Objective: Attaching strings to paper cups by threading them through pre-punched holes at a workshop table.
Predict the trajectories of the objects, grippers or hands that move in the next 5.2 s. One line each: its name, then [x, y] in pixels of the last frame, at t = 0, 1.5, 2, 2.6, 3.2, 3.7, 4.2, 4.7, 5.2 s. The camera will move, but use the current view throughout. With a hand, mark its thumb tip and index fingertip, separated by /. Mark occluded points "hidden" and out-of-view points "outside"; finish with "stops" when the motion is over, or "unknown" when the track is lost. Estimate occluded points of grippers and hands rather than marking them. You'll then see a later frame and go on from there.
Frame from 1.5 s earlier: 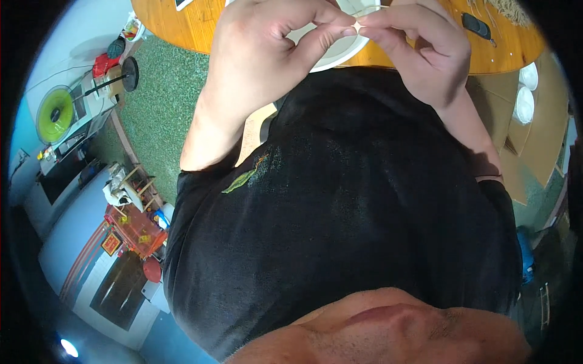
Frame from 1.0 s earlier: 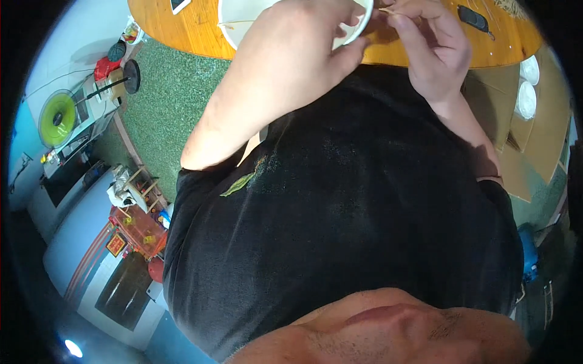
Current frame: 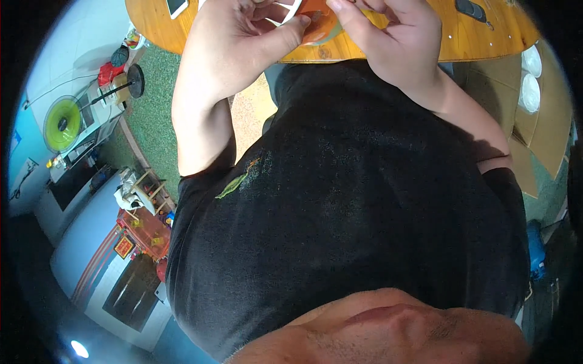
orange paper cup with white interior: [278, 14] [270, 27] [269, 26] [267, 33] [258, 38] [257, 38] [250, 43] [257, 36] [259, 38]
tan twine string: [328, 2] [316, 11] [314, 11] [317, 24] [318, 31] [315, 33] [317, 22] [314, 20] [310, 19]
left hand: [300, 26]/outside [261, 61]/outside [274, 57]/outside [304, 35]/[313, 24] [299, 33]/[304, 28] [302, 39]/[306, 34] [298, 30]/[298, 21] [295, 30]/[300, 23] [298, 26]/[299, 23]
right hand: [341, 2]/[349, 1] [329, 9]/[335, 4] [330, 10]/[336, 6] [328, 30]/[337, 24] [327, 36]/[334, 29] [324, 36]/[331, 28] [335, 14]/[351, 7] [332, 21]/[348, 11] [327, 18]/[340, 3]

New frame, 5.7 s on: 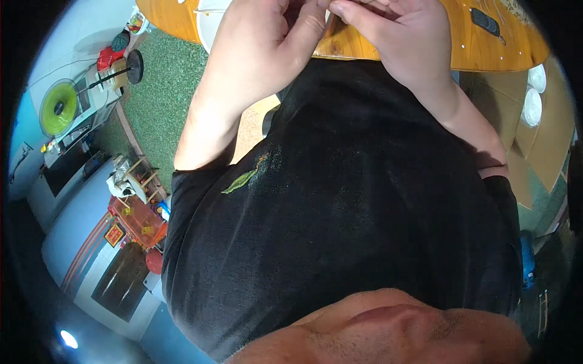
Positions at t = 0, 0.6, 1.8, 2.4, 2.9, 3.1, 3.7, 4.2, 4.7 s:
orange paper cup with white interior: [267, 16] [266, 16] [266, 19] [266, 21] [264, 25] [268, 27] [276, 30] [277, 32] [271, 30]
tan twine string: [329, 7] [344, 11] [327, 8] [331, 10] [334, 12] [330, 15] [336, 22] [338, 24] [347, 34]
left hand: [324, 7]/[325, 3] [321, 11]/[332, 1] outside/[318, 8] [326, 5]/[325, 4] [321, 18]/[316, 8] [317, 17]/[317, 20] [333, 6]/[340, 14] [322, 0]/[314, 5] outside
right hand: [341, 6]/outside outside [338, 8]/[343, 6] [341, 8]/[349, 6] [344, 9]/[353, 12] [345, 11]/[350, 12] [347, 29]/[362, 23] [363, 37]/[379, 40] [372, 50]/[387, 48]

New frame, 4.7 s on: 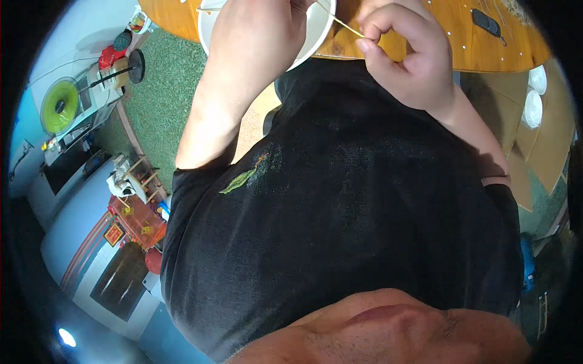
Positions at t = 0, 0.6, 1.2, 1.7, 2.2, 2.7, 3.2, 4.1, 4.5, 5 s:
orange paper cup with white interior: [269, 22] [256, 18] [271, 26] [270, 30] [280, 39] [287, 45] [287, 42] [295, 38] [294, 40] [297, 43]
tan twine string: [344, 25] [318, 11] [321, 3] [323, 1] [323, 9] [340, 15] [364, 17] [386, 17] [374, 19] [377, 18]
left hand: outside outside outside [326, 12]/[287, 0] outside [324, 21]/[323, 3] [348, 25]/[353, 16] [361, 31]/[354, 28] [363, 23]/[349, 23] [366, 23]/[364, 23]
right hand: [370, 39]/[385, 37] [325, 20]/[322, 10] [364, 14]/[357, 20] outside [336, 4]/[337, 14] [364, 5]/[351, 8] [400, 21]/[382, 17] [391, 35]/[386, 25] [390, 28]/[394, 17] [381, 24]/[384, 20]

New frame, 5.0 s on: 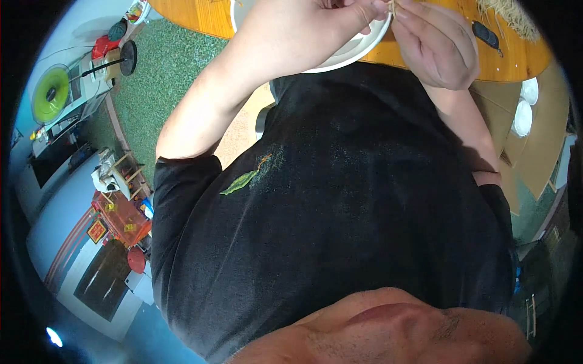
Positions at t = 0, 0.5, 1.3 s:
left hand: [383, 11]/[380, 11] outside/[384, 5] [361, 10]/outside
right hand: [394, 14]/[400, 10] [392, 16]/[399, 15] [415, 23]/[418, 17]

